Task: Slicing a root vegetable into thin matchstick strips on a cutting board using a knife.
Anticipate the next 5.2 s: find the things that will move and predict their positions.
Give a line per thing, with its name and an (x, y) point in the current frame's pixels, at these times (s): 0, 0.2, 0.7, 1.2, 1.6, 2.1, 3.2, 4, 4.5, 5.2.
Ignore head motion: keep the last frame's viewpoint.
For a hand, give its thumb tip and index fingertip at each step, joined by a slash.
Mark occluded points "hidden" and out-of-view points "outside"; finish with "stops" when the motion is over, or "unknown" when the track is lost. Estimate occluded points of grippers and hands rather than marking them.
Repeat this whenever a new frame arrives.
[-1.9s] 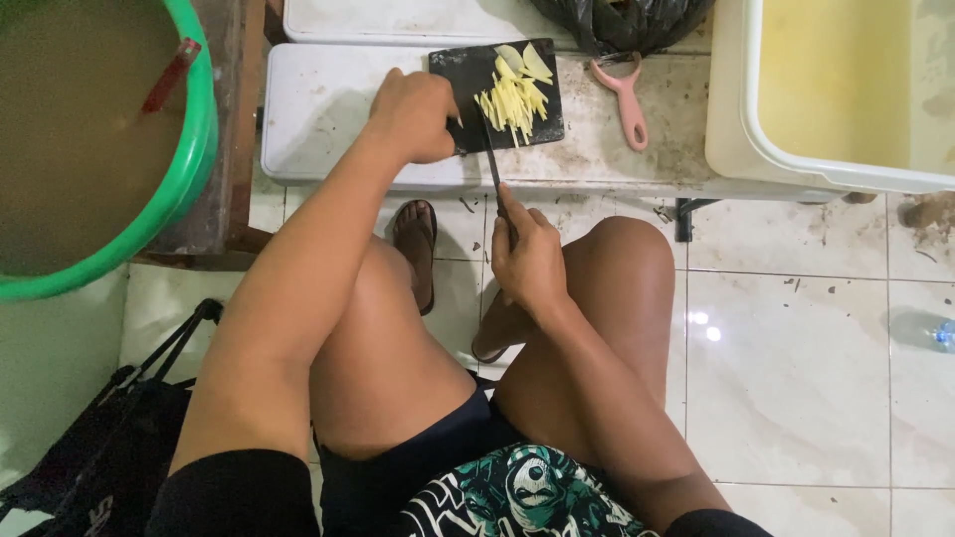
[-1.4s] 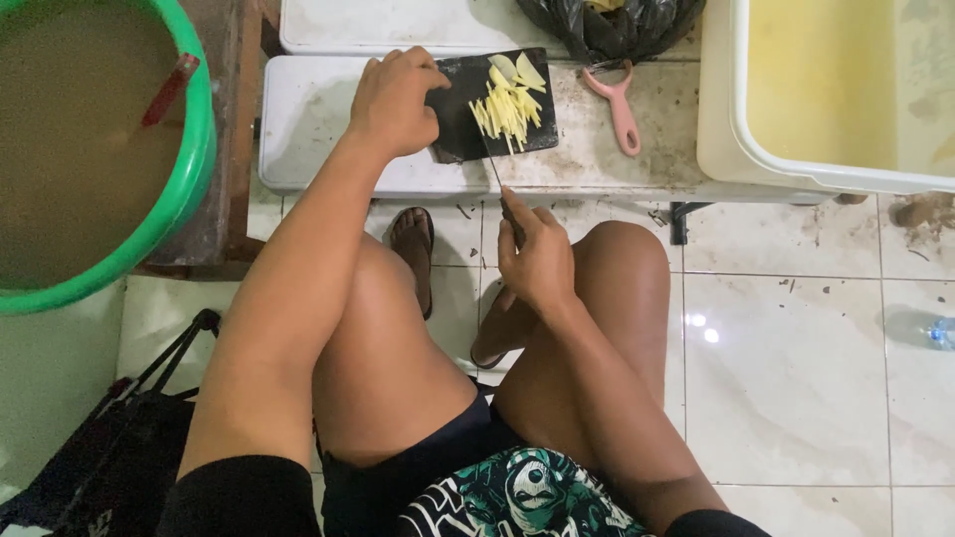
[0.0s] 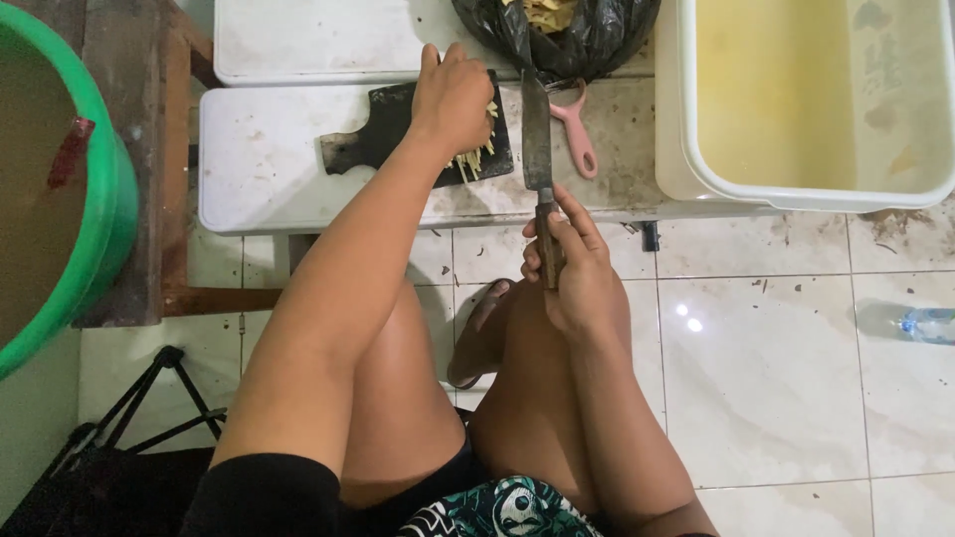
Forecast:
kitchen knife with dark handle: (540, 179) (540, 179) (534, 178) (534, 179) (537, 180) (524, 182) (443, 211) stops
broad yellow vegetable slice: (480, 97) (480, 97) (480, 97) (480, 97) (460, 94) (430, 89) (414, 162) stops
left hand: (478, 113)/(467, 125) (486, 98)/(486, 93) (457, 99)/(481, 69) (471, 99)/(462, 89) (470, 97)/(481, 77) (428, 70)/(418, 79) (402, 176)/(406, 178) (379, 171)/(383, 189) (386, 185)/(403, 170) (396, 189)/(414, 163)
right hand: (552, 217)/(551, 181) (551, 216)/(549, 180) (548, 214)/(547, 181) (547, 213)/(547, 180) (550, 213)/(550, 180) (535, 215)/(534, 184) (461, 256)/(458, 220) stops

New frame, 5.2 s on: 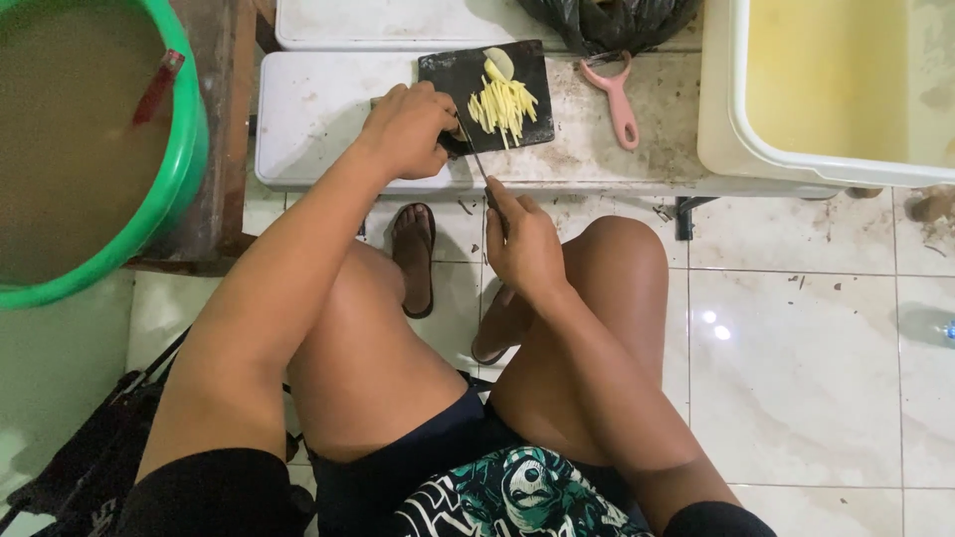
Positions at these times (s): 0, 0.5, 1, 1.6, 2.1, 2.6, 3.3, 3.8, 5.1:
left hand: (438, 147)/(455, 124) (435, 150)/(454, 126) (429, 145)/(449, 132) (437, 149)/(447, 129) (441, 150)/(449, 128) (441, 151)/(452, 129) (434, 154)/(448, 129) (425, 151)/(448, 135) (413, 148)/(420, 145)

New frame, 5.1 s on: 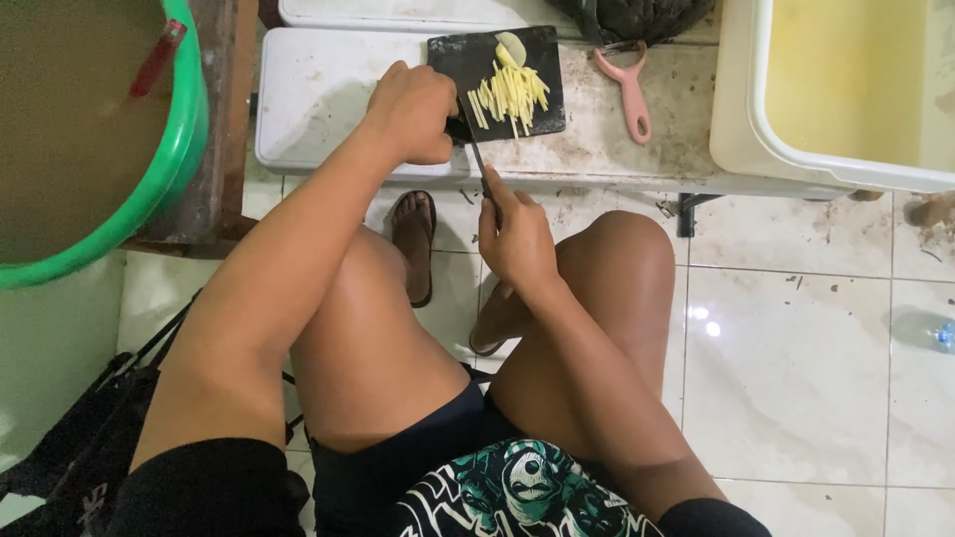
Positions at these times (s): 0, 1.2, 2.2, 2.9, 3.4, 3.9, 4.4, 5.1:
kitchen knife with dark handle: (479, 161) (497, 159) (576, 129) (570, 134) (500, 152) (499, 154) stops
narrow yellow vegetable slice: (504, 57) (504, 57) (503, 54) (494, 54) (428, 59) (453, 104) stops
left hand: (422, 135)/(429, 132) (436, 108)/(472, 92) (480, 64)/(512, 56) (483, 65)/(496, 55) (418, 48)/(435, 44) (443, 101)/(458, 84) (451, 115)/(454, 97) (436, 120)/(407, 127)
right hand: (490, 205)/(488, 163) (511, 209)/(503, 172) (585, 166)/(589, 134) (579, 166)/(583, 135) (519, 199)/(517, 169) (514, 200)/(512, 163) (501, 199)/(502, 162) (505, 197)/(506, 164)

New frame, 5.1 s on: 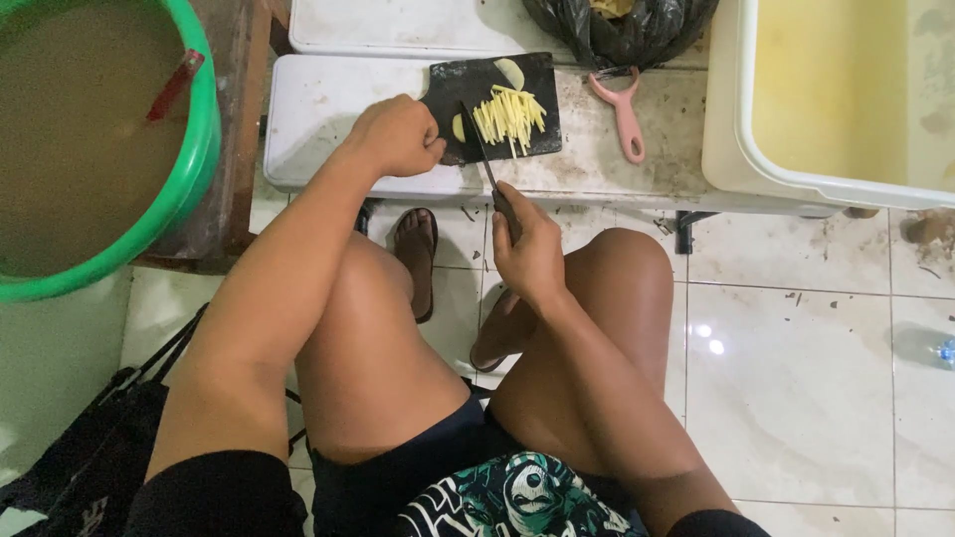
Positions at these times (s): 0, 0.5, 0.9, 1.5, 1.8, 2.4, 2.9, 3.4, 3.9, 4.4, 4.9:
kitchen knife with dark handle: (489, 173) (474, 178) (470, 178) (467, 176) (467, 178) (482, 174) (467, 175) (465, 172) (469, 178) (488, 183) (467, 178)
left hand: (436, 141)/(408, 148) (447, 133)/(453, 133) (447, 133)/(451, 133) (450, 133)/(449, 131) (449, 131)/(441, 144) (452, 132)/(449, 141) (450, 137)/(432, 143) stops
right hand: (502, 215)/(502, 182) (479, 228)/(483, 187) (476, 232)/(479, 190) (468, 220)/(475, 181) (472, 224)/(477, 183) (485, 222)/(490, 181) (473, 222)/(476, 182) (469, 218)/(472, 178) (475, 230)/(478, 190) (494, 231)/(498, 192) (474, 227)/(477, 186)

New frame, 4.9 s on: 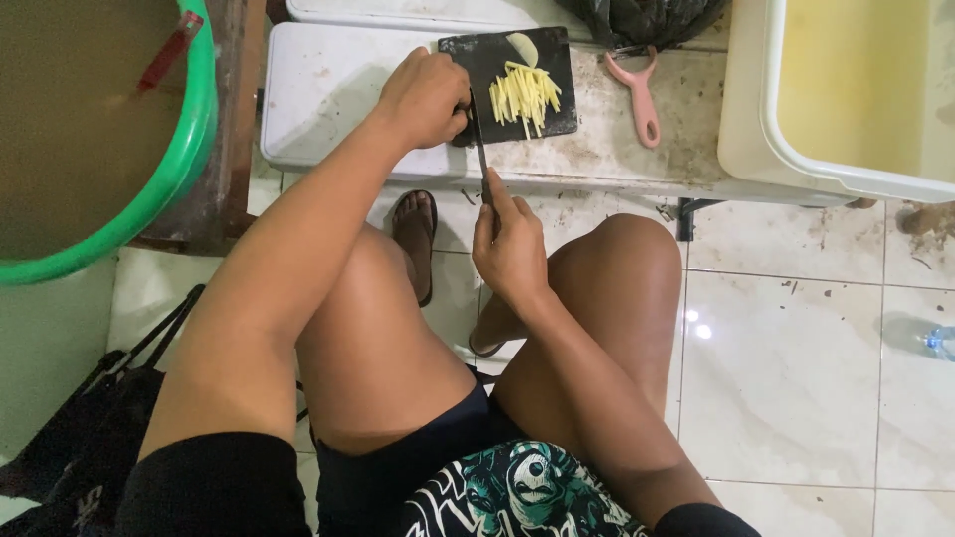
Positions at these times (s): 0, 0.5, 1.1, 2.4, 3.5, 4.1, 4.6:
kitchen knife with dark handle: (482, 160) (480, 155) (488, 157) (529, 152) (592, 127) (583, 133) (507, 152)
pale half-moon vegetable slice: (524, 48) (524, 48) (524, 48) (524, 48) (525, 52) (481, 71) (464, 90)
left hand: (463, 114)/(445, 121) (458, 110)/(440, 122) (438, 91)/(426, 113) (499, 60)/(516, 51) (491, 59)/(518, 37) (467, 81)/(457, 76) (442, 98)/(429, 83)
right hand: (488, 211)/(492, 169) (485, 206)/(488, 163) (497, 213)/(502, 170) (541, 196)/(541, 162) (605, 165)/(603, 135) (591, 167)/(595, 137) (517, 195)/(519, 165)

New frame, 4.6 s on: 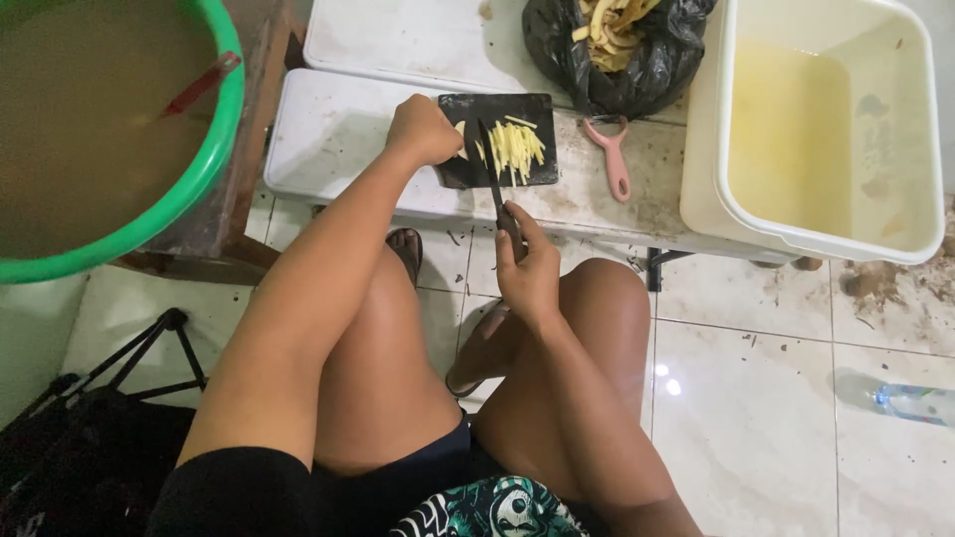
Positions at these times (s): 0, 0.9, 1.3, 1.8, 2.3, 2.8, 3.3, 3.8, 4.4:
kitchen knife with dark handle: (497, 194) (487, 193) (484, 196) (491, 209) (493, 194) (480, 198) (491, 212) stops
pale half-moon vegetable slice: (461, 139) (467, 156) (468, 156) (469, 159) (467, 158) (462, 161) hidden hidden hidden
left hand: (440, 144)/(430, 130) (441, 149)/(439, 161) (441, 148)/(441, 142) (440, 148)/(443, 150) (450, 152)/(458, 159) (448, 152)/(444, 157) stops
right hand: (505, 233)/(507, 206) (497, 234)/(499, 204) (489, 236)/(492, 202) (502, 259)/(503, 224) (497, 233)/(503, 203) (484, 238)/(488, 204) (499, 255)/(503, 223) (491, 248)/(493, 215) (496, 257)/(497, 224)

